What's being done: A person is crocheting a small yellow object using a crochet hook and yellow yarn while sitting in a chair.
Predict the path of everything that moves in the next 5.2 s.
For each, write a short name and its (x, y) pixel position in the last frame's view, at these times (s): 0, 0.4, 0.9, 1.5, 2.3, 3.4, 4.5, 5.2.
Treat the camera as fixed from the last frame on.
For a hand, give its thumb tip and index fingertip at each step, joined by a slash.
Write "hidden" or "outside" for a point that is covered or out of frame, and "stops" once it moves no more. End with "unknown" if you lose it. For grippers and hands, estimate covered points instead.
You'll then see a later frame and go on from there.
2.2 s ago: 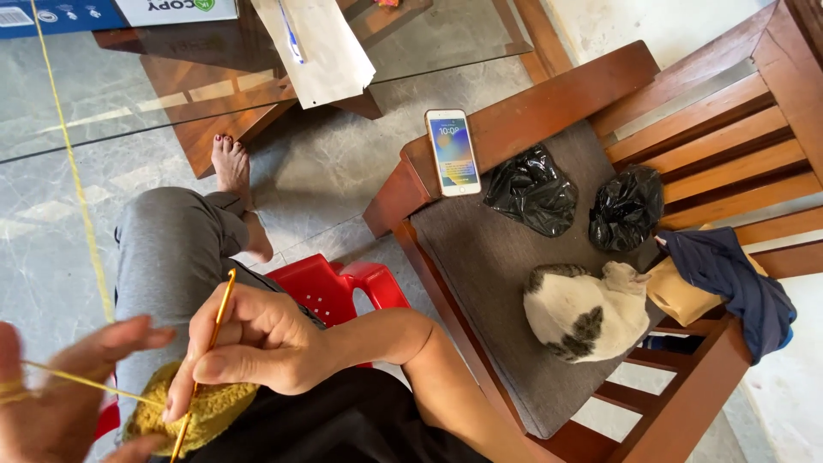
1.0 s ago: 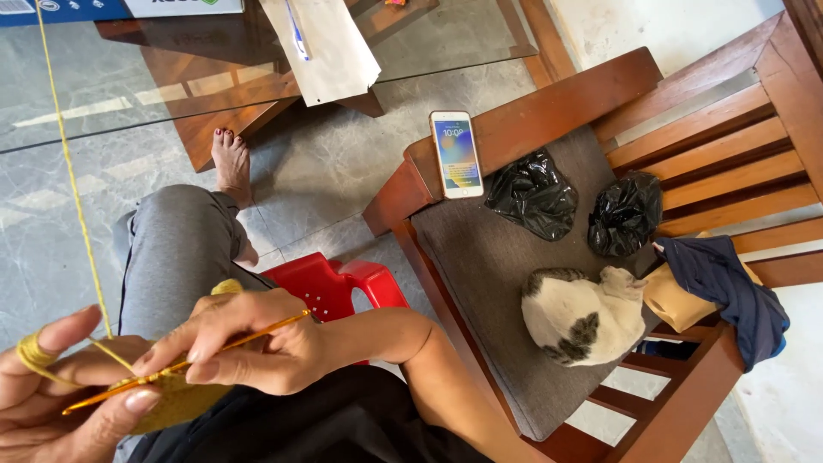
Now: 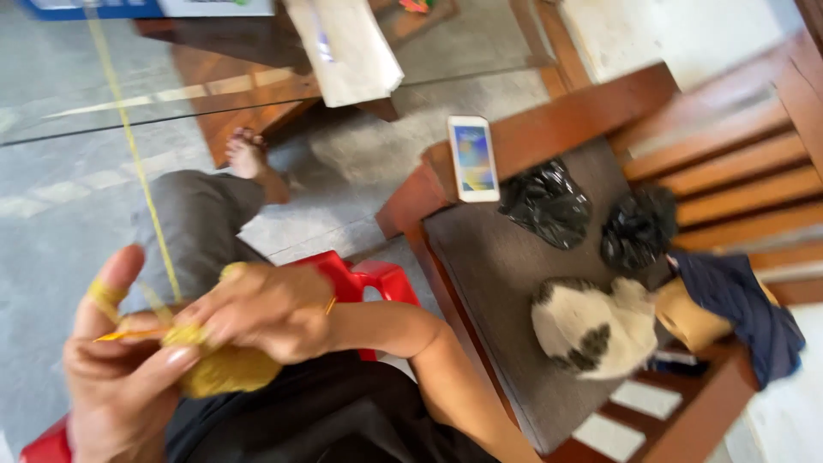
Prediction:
gold crochet hook: (206, 324) (345, 261) (314, 293) (345, 278) (266, 276) (232, 301) (240, 260) (265, 257)
yellow crochet piece with its yarn: (229, 363) (283, 314) (275, 315) (231, 349) (203, 378) (178, 366) (195, 366) (190, 375)
left hand: (192, 347)/(129, 254) (301, 288)/(256, 206) (299, 295)/(265, 216) (256, 314)/(249, 260) (148, 299)/(142, 271) (176, 320)/(137, 244) (107, 299)/(65, 269) (189, 337)/(134, 258)
right hand: (222, 333)/(208, 337) (343, 262)/(348, 256) (301, 294)/(305, 295) (346, 277)/(346, 268) (258, 286)/(264, 287) (206, 307)/(213, 297) (233, 262)/(238, 261) (246, 263)/(256, 256)

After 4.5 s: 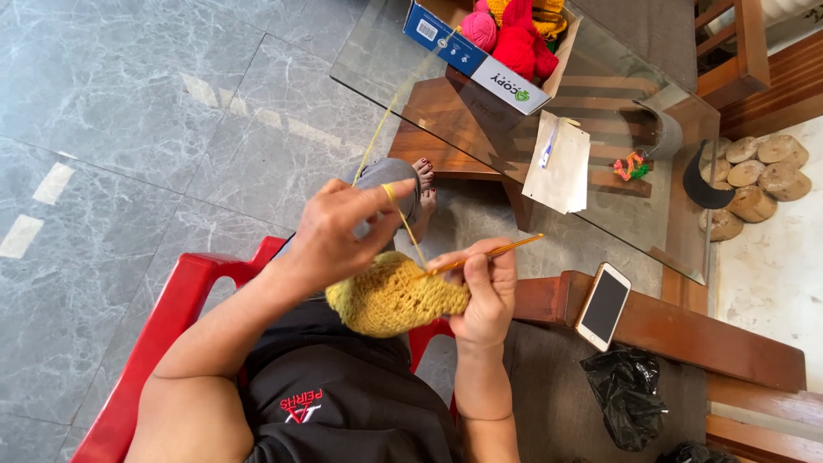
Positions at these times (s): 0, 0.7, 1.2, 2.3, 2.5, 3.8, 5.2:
gold crochet hook: (478, 257) (505, 269) (459, 261) (487, 252) (488, 255) (472, 260) (445, 272)
yellow crochet piece with its yarn: (390, 296) (399, 300) (399, 278) (386, 302) (384, 299) (378, 293) (389, 281)
left hand: (395, 216)/(412, 187) (428, 277)/(449, 210) (428, 258)/(432, 215) (409, 274)/(430, 230) (405, 270)/(421, 234) (422, 261)/(410, 225) (422, 258)/(413, 179)
right hand: (477, 255)/(472, 256) (495, 263)/(494, 263) (454, 257)/(460, 258) (492, 251)/(491, 249) (493, 253)/(489, 251) (476, 259)/(476, 256) (431, 265)/(438, 267)

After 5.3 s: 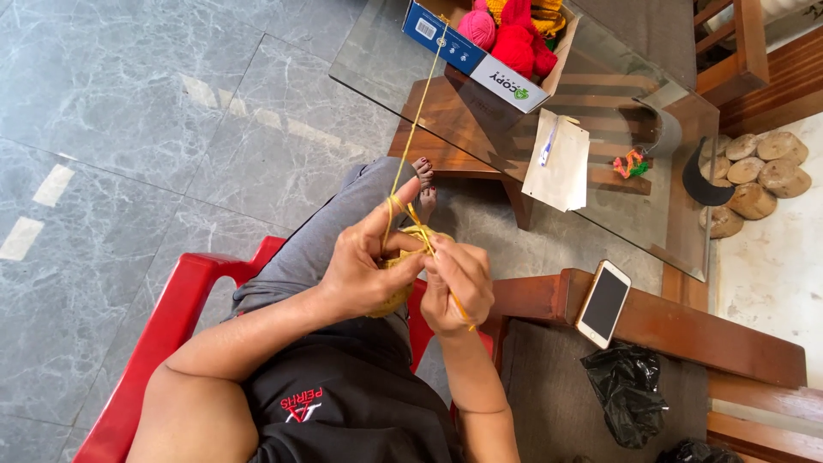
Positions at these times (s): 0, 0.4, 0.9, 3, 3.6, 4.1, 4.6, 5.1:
gold crochet hook: (440, 266) (463, 287) (477, 269) (616, 419) (495, 358) (474, 247) (529, 252) (535, 292)
yellow crochet piece with its yarn: (393, 283) (375, 291) (371, 292) (462, 384) (433, 360) (428, 312) (439, 291) (433, 322)
left hand: (425, 261)/(417, 182) (404, 257)/(426, 193) (409, 264)/(426, 201) (423, 138)/(422, 88) (421, 233)/(423, 183) (414, 232)/(440, 170) (436, 260)/(437, 257) (443, 251)/(414, 243)
right hand: (426, 261)/(433, 261) (454, 287)/(458, 282) (477, 268)/(474, 266) (564, 443)/(536, 448) (483, 365)/(479, 359) (465, 245)/(453, 245) (519, 252)/(516, 249) (541, 292)/(534, 286)

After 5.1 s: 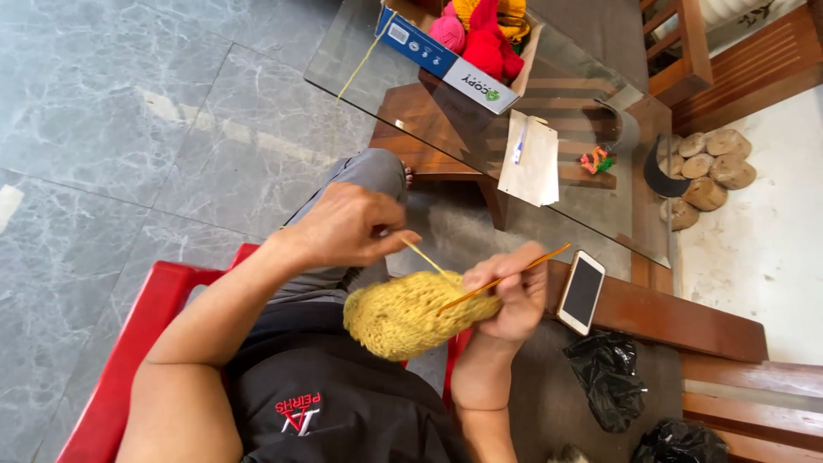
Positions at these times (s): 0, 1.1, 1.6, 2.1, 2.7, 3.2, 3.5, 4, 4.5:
gold crochet hook: (504, 278) (449, 247) (459, 246) (476, 244) (462, 277) (462, 235) (443, 244) (462, 253) (468, 257)
yellow crochet piece with its yarn: (411, 313) (412, 263) (374, 297) (367, 304) (352, 285) (356, 288) (356, 288) (376, 290) (387, 278)
left hand: (417, 245)/(389, 238) (427, 259)/(436, 178) (421, 263)/(432, 193) (402, 267)/(423, 225) (406, 254)/(418, 213) (411, 267)/(419, 230) (404, 265)/(413, 235) (362, 233)/(375, 266) (382, 202)/(387, 164)
right hand: (508, 277)/(503, 273) (442, 245)/(442, 248) (470, 247)/(473, 247) (479, 242)/(475, 243) (449, 270)/(456, 271) (460, 236)/(461, 234) (442, 243)/(445, 244) (463, 253)/(460, 252) (471, 257)/(479, 254)

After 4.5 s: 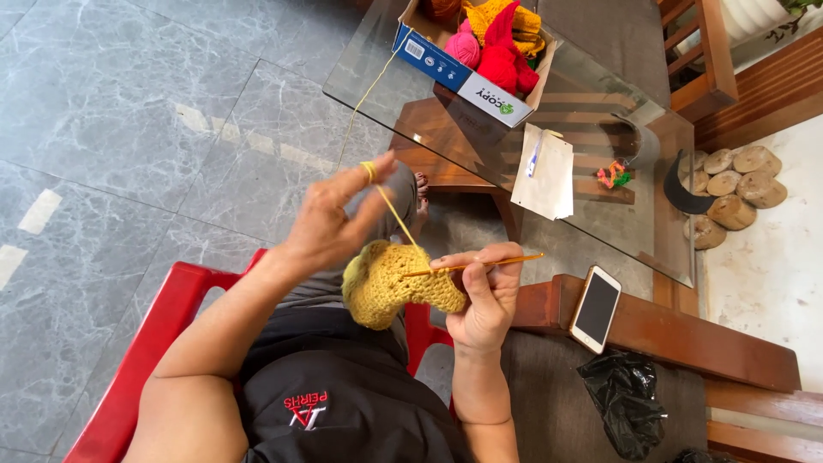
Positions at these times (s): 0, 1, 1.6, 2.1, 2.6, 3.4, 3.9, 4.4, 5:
gold crochet hook: (473, 265) (457, 273) (441, 269) (472, 290) (460, 264) (463, 264) (477, 249) (446, 279) (480, 272)
yellow crochet piece with its yarn: (392, 283) (379, 290) (394, 298) (373, 300) (379, 302) (396, 278) (377, 305) (389, 276) (375, 277)
left hand: (390, 208)/(395, 172) (420, 277)/(410, 167) (429, 269)/(419, 180) (387, 266)/(425, 208) (423, 274)/(430, 200) (424, 266)/(435, 200) (398, 275)/(424, 242) (412, 248)/(419, 198) (394, 256)/(402, 242)
right hand: (477, 264)/(484, 263) (451, 275)/(460, 276) (433, 266)/(442, 272) (467, 291)/(466, 287) (462, 261)/(464, 260) (459, 261)/(452, 254) (485, 248)/(480, 247) (434, 271)/(438, 273) (477, 267)/(480, 271)

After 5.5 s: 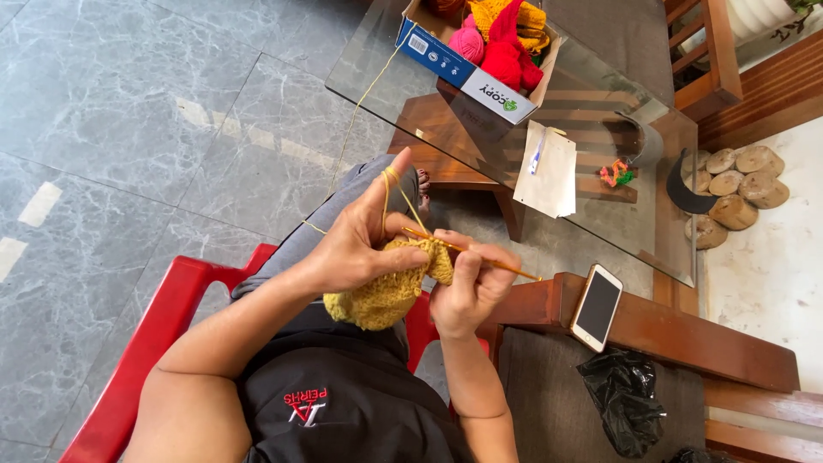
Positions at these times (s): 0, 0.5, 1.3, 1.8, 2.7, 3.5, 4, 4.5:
gold crochet hook: (471, 253) (429, 263) (456, 267) (448, 270) (443, 261) (441, 264) (462, 284) (476, 266)
yellow crochet piece with its yarn: (383, 289) (388, 283) (383, 286) (374, 291) (375, 296) (375, 307) (369, 295) (370, 290)
left hand: (427, 264)/(407, 155) (424, 262)/(400, 148) (423, 256)/(417, 165) (428, 265)/(427, 170) (427, 254)/(406, 164) (429, 264)/(405, 167) (416, 261)/(419, 172) (420, 259)/(427, 192)
right hand: (470, 254)/(475, 257) (420, 263)/(429, 265) (455, 263)/(458, 267) (444, 275)/(448, 270) (435, 261)/(443, 257) (432, 266)/(440, 263) (454, 285)/(456, 280) (483, 269)/(477, 265)

